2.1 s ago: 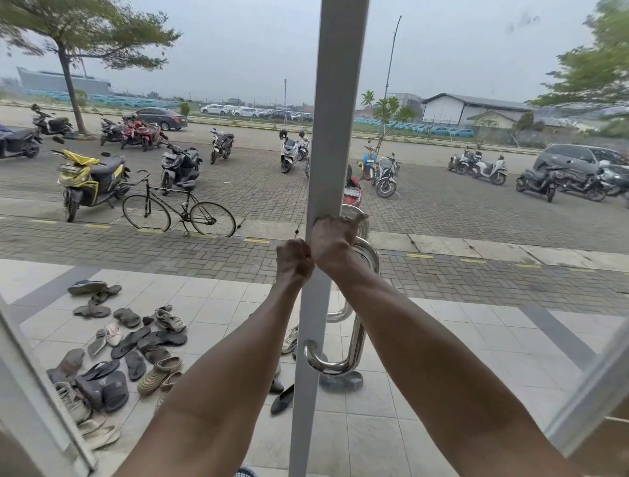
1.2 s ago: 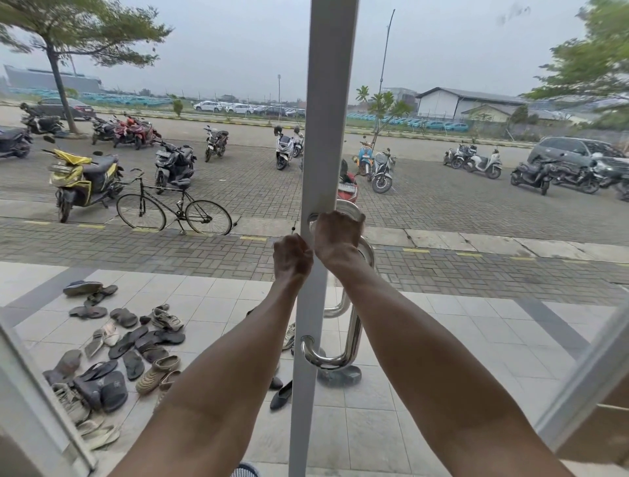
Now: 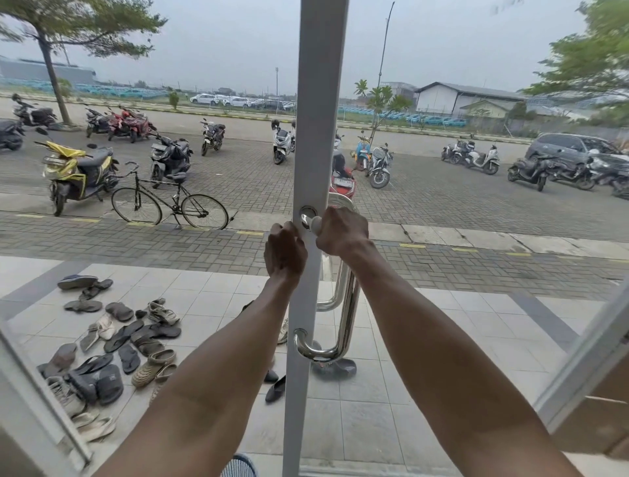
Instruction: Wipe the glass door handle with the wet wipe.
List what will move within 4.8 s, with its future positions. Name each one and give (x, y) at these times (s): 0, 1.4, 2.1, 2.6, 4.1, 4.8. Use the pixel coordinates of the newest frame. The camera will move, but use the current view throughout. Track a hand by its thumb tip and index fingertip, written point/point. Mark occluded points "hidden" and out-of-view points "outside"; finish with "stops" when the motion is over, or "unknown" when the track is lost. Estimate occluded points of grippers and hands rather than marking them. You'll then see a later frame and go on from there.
white wet wipe: (316, 225) (346, 233) (351, 246) (353, 256) (342, 349) (327, 354)
left hand: (294, 236)/(294, 236) (301, 239)/(303, 235) (309, 243)/(305, 234) (311, 241)/(306, 236) (309, 295)/(311, 276) (326, 362)/(320, 361)
right hand: (322, 232)/(327, 231) (346, 232)/(345, 245) (341, 247)/(346, 255) (337, 257)/(344, 270) (329, 338)/(327, 347) (333, 351)/(332, 349)

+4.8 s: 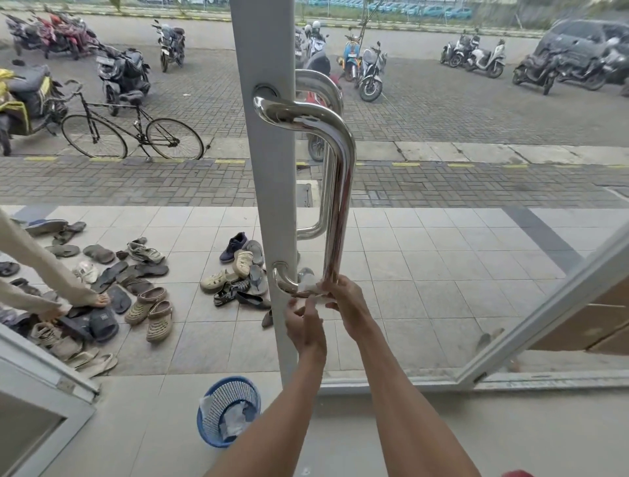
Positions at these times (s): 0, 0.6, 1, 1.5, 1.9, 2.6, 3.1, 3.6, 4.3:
white wet wipe: (313, 289) (308, 289) (302, 278) (298, 279) (260, 264) (254, 267) (292, 271) (272, 241) (232, 178)
left hand: (312, 298)/(304, 297) (320, 291)/(326, 291) (307, 275)/(308, 289) (309, 276)/(308, 290) (272, 268)/(263, 272) (294, 272)/(284, 273) (288, 261)/(295, 265) (287, 271)/(277, 270) (235, 185)/(247, 189)
right hand: (318, 286)/(318, 283) (320, 295)/(324, 296) (328, 276)/(344, 259) (324, 268)/(334, 258) (323, 267)/(331, 256) (322, 267)/(328, 260) stops

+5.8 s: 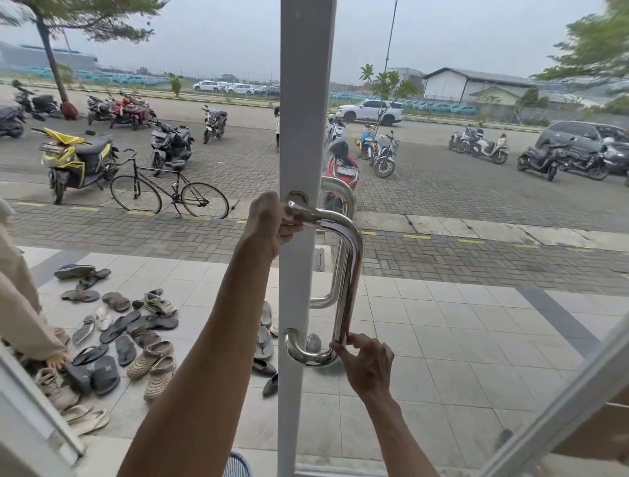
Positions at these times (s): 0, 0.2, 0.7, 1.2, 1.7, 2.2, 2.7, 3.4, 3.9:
white wet wipe: (287, 210) (309, 198) (305, 198) (328, 215) (323, 224) (309, 221) (312, 222) (313, 214) (352, 242)
left hand: (279, 203)/(300, 212) (305, 198)/(310, 210) (302, 196)/(307, 195) (350, 208)/(339, 219) (301, 195)/(333, 212) (311, 235)/(318, 223) (306, 218)/(312, 219) (309, 223)/(314, 224) (354, 244)/(343, 239)
right hand: (330, 339)/(337, 336) (330, 338)/(336, 337) (330, 342)/(335, 341) (343, 322)/(352, 307) (314, 219)/(326, 205) (309, 206)/(312, 217) (300, 208)/(321, 216) (301, 220)/(315, 204) (349, 251)/(357, 244)

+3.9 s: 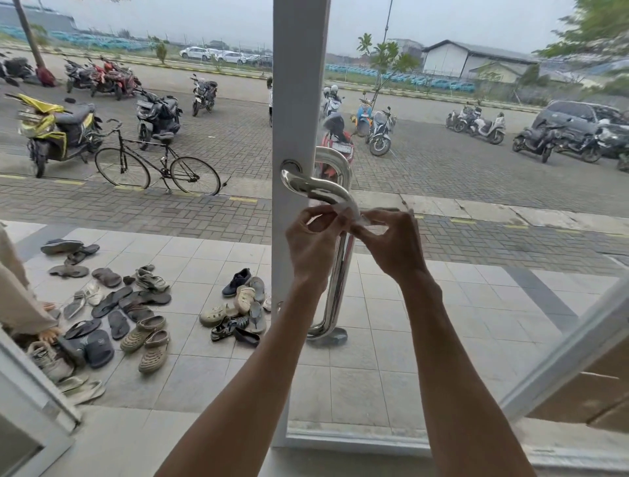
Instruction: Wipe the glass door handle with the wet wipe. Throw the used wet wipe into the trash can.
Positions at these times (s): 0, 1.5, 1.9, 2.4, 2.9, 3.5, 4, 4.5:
white wet wipe: (347, 212) (306, 328) (284, 323) (263, 311) (268, 313) (229, 376) (206, 454) (209, 469)
left hand: (349, 214)/(338, 209) (305, 327)/(307, 318) (284, 320)/(290, 313) (259, 304)/(260, 299) (271, 314)/(272, 316) (223, 377)/(230, 375) (181, 454)/(187, 449) outside/(192, 474)
right hand: (344, 221)/(352, 215) (291, 334)/(289, 330) (272, 326)/(269, 322) (262, 315)/(256, 320) (277, 303)/(280, 308) (222, 370)/(226, 366) (208, 462)/(204, 464) (211, 476)/(212, 470)

